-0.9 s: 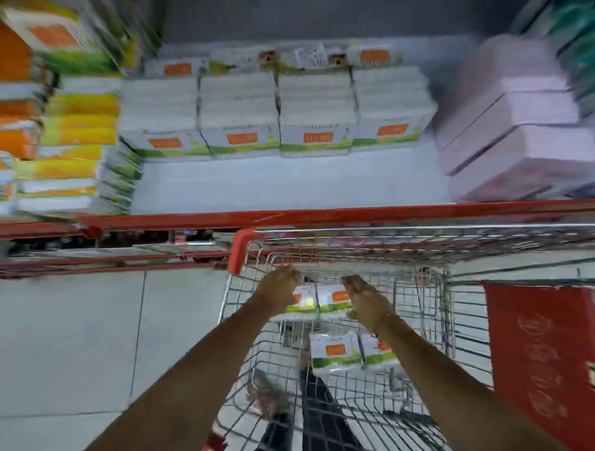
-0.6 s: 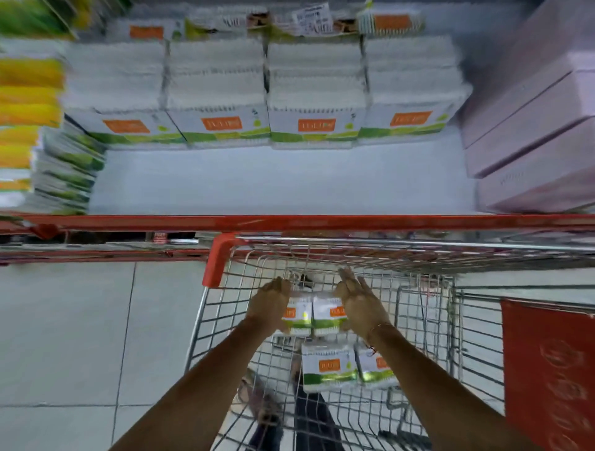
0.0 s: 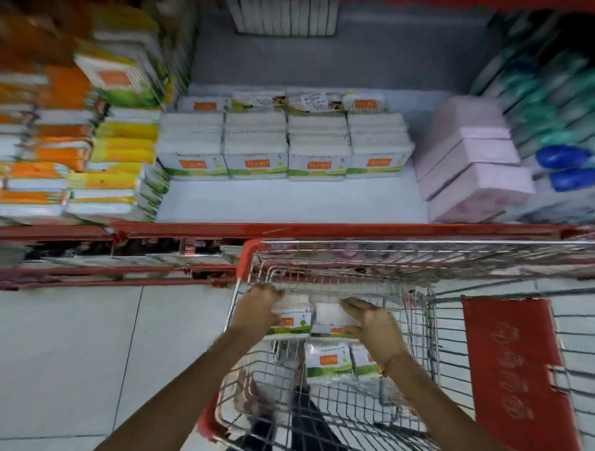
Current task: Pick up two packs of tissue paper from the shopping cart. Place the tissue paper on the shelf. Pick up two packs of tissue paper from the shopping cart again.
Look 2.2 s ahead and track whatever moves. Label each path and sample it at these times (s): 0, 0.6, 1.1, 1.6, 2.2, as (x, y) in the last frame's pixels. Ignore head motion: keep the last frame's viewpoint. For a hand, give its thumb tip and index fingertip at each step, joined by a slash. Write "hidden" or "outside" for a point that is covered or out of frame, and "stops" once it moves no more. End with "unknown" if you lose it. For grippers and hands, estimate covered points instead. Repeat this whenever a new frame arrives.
white tissue pack with orange label: (289, 317) (207, 206) (194, 197) (196, 201) (181, 202)
white tissue pack with orange label: (334, 318) (282, 202) (253, 200) (249, 200) (254, 201)
left hand: (284, 320)/(281, 289) (192, 208)/(195, 172) (171, 198)/(176, 159) (173, 231)/(175, 188) (306, 307)/(305, 302)
right hand: (342, 326)/(338, 294) (290, 221)/(293, 180) (260, 208)/(253, 172) (255, 212)/(255, 171) (353, 335)/(345, 319)

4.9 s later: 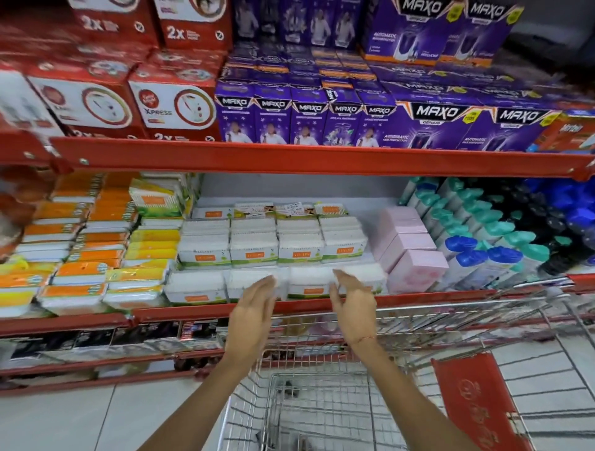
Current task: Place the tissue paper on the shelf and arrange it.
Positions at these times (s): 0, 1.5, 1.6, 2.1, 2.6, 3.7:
white tissue pack with orange label: (311, 282) (311, 282) (314, 280) (304, 266) (303, 255) (303, 255)
white tissue pack with orange label: (363, 277) (363, 277) (360, 278) (349, 264) (349, 258) (349, 258)
left hand: (275, 294)/(274, 279) (283, 276)/(285, 297) (299, 273)/(301, 296) (296, 261)/(294, 269) (267, 246)/(276, 255) (232, 275)/(211, 220)
right hand: (333, 284)/(336, 272) (331, 280)/(324, 297) (353, 280)/(349, 298) (354, 259)/(351, 271) (333, 245)/(330, 268) (240, 262)/(260, 210)

